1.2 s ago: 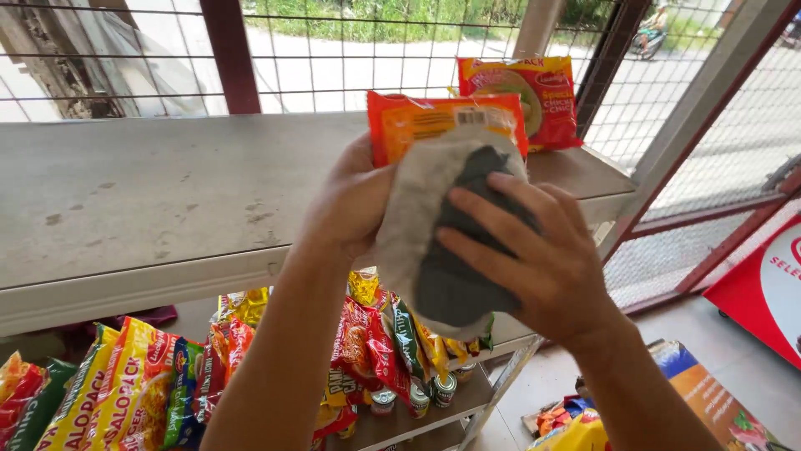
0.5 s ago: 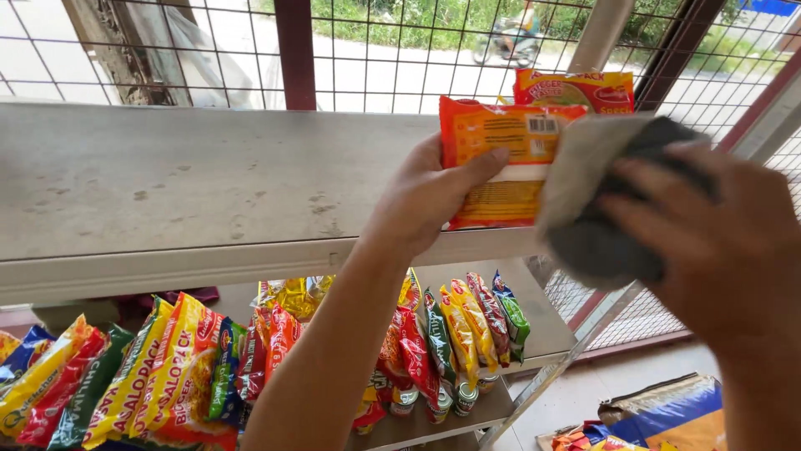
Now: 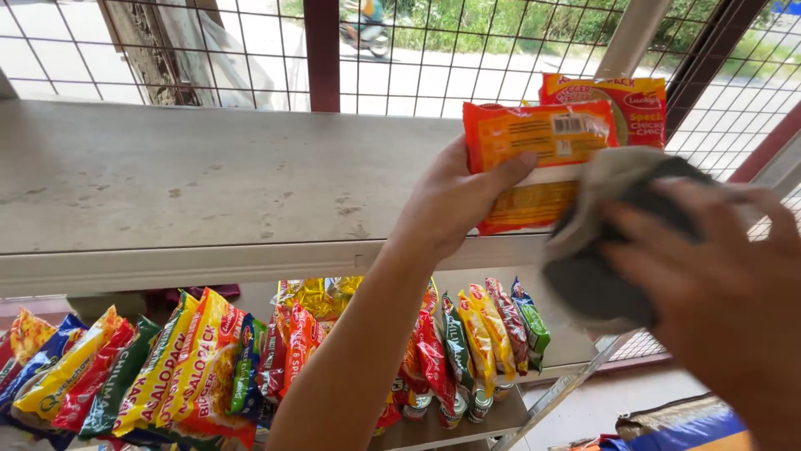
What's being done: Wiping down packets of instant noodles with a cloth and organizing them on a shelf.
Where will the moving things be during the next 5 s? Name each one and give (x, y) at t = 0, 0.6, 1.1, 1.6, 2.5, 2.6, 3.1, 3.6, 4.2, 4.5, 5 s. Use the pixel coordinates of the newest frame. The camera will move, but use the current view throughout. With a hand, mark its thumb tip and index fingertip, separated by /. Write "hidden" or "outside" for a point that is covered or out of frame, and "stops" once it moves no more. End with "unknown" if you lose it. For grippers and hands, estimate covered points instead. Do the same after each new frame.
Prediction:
orange instant noodle packet: (541, 167) (552, 168) (570, 173) (579, 174) (534, 174) (571, 145) (560, 151) (540, 142) (515, 148) (563, 169) (628, 158)
gray two-tone cloth: (626, 238) (672, 237) (685, 217) (716, 180) (711, 184) (665, 229) (652, 230) (625, 218) (597, 190) (710, 151) (652, 202)
left hand: (526, 161)/(523, 149) (534, 164)/(529, 151) (546, 171)/(541, 155) (561, 177)/(554, 158) (559, 176)/(553, 162) (553, 177)/(551, 161) (554, 178)/(549, 161) (549, 180)/(540, 151) (544, 191)/(539, 151) (554, 176)/(540, 152) (616, 183)/(609, 131)
right hand: (631, 266)/(605, 234) (684, 280)/(663, 243) (667, 232)/(680, 219) (693, 196)/(711, 176) (690, 221)/(704, 198) (684, 251)/(678, 248) (667, 253)/(662, 245) (646, 248)/(637, 229) (601, 202)/(610, 176) (706, 176)/(716, 141) (648, 241)/(685, 176)

